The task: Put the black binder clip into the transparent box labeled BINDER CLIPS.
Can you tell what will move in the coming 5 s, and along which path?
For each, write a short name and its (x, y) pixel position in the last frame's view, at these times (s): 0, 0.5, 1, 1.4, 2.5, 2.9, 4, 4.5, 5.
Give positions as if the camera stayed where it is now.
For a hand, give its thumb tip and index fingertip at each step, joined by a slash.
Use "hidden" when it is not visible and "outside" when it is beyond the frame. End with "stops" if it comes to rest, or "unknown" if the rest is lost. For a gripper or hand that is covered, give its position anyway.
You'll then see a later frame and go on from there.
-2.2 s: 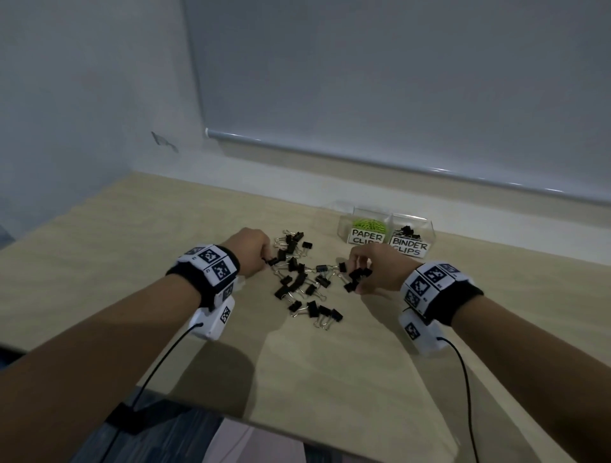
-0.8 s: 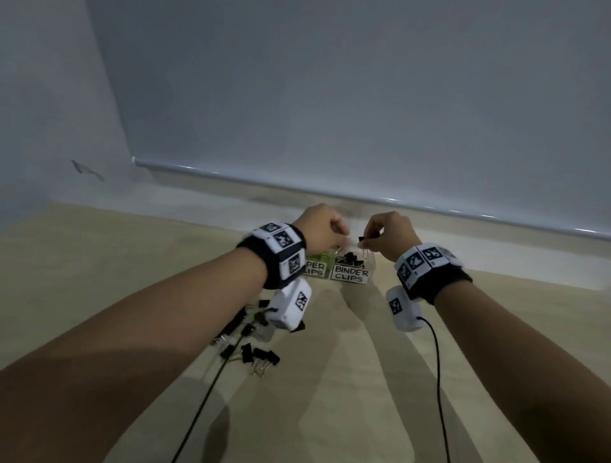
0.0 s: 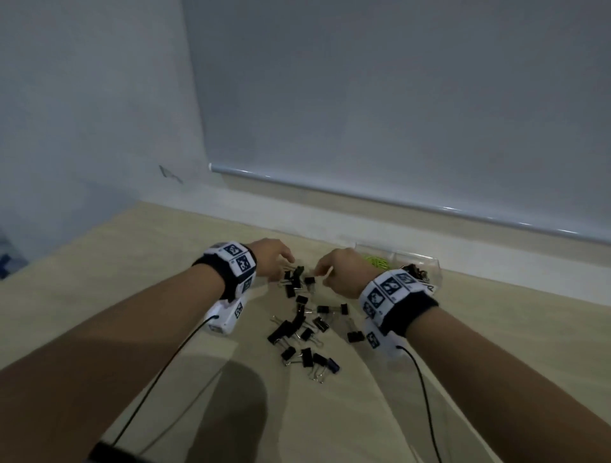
black binder clip: (309, 281) (302, 280) (303, 280) (317, 286) (386, 257) (426, 267) hidden hidden hidden
black binder clip: (323, 309) (323, 309) (323, 309) (323, 309) (323, 309) (323, 314) (325, 327) (340, 328) (410, 261)
black binder clip: hidden hidden hidden hidden (314, 288) (313, 294) (311, 311) stops
left hand: (281, 273)/(290, 262) (295, 288)/(296, 271) (286, 287)/(293, 274) (292, 283)/(293, 266) (310, 264)/(312, 262) (415, 250)/(411, 249) (314, 315)/(316, 307) (310, 315)/(315, 303) (316, 317)/(314, 307)
right hand: (327, 277)/(316, 274) (317, 297)/(316, 289) (301, 285)/(299, 281) (312, 298)/(310, 288) (383, 269)/(385, 258) (431, 271)/(435, 256) (323, 342)/(319, 330) (338, 340)/(341, 336) (406, 266)/(410, 260)

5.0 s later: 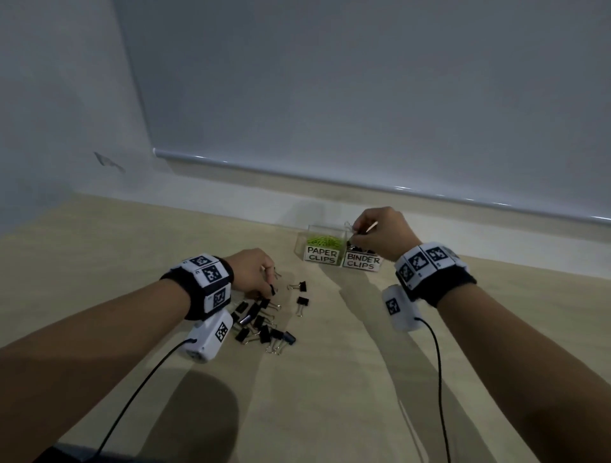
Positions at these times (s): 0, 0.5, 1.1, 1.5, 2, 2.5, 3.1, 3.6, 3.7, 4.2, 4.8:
black binder clip: (271, 289) (368, 228) hidden hidden hidden hidden hidden hidden hidden hidden hidden
black binder clip: (303, 302) (303, 302) (303, 302) (302, 302) (335, 290) (381, 236) hidden hidden hidden hidden hidden
black binder clip: hidden hidden (271, 273) (271, 293) (284, 285) (355, 237) hidden hidden hidden hidden hidden
black binder clip: (289, 338) (289, 338) (289, 338) (289, 338) (289, 338) (289, 338) (289, 340) (275, 336) (276, 337) (289, 334) (329, 298)
black binder clip: hidden hidden (240, 336) (240, 336) (240, 336) (240, 336) (239, 337) (227, 321) (229, 322) (224, 324) (212, 320)
left hand: (273, 296)/(271, 286) (367, 233)/(365, 225) (269, 279)/(277, 272) (272, 301)/(279, 293) (287, 291)/(285, 290) (357, 237)/(349, 227) (244, 351)/(248, 330) (232, 320)/(236, 307) (229, 325)/(233, 311) (222, 335)/(232, 321) (206, 328)/(218, 321)
right hand: (354, 240)/(356, 234) (373, 260)/(367, 260) (302, 283)/(304, 290) (306, 311)/(292, 308) (330, 302)/(329, 300) (375, 242)/(379, 235) (296, 348)/(284, 342) (275, 347)/(267, 337) (276, 346)/(268, 338) (287, 345)/(285, 342) (327, 313)/(327, 308)

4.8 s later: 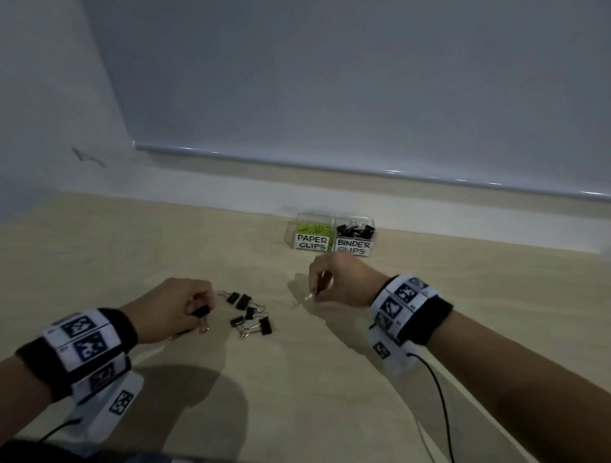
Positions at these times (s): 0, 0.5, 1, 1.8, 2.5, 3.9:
black binder clip: (201, 312) (317, 223) hidden hidden hidden hidden
black binder clip: (264, 327) (264, 327) (264, 327) (258, 304) (277, 301) (358, 217)
black binder clip: (232, 298) (232, 298) (232, 298) (222, 301) (231, 316) (349, 219)
left hand: (197, 320)/(209, 313) (317, 234)/(322, 223) (287, 243)/(292, 238) (219, 311)/(230, 288) (239, 331)/(250, 315) (350, 219)/(346, 204)
right hand: (318, 300)/(318, 294) (373, 223)/(364, 214) (279, 325)/(268, 314) (251, 311)/(235, 303) (272, 321)/(271, 302) (357, 219)/(358, 215)

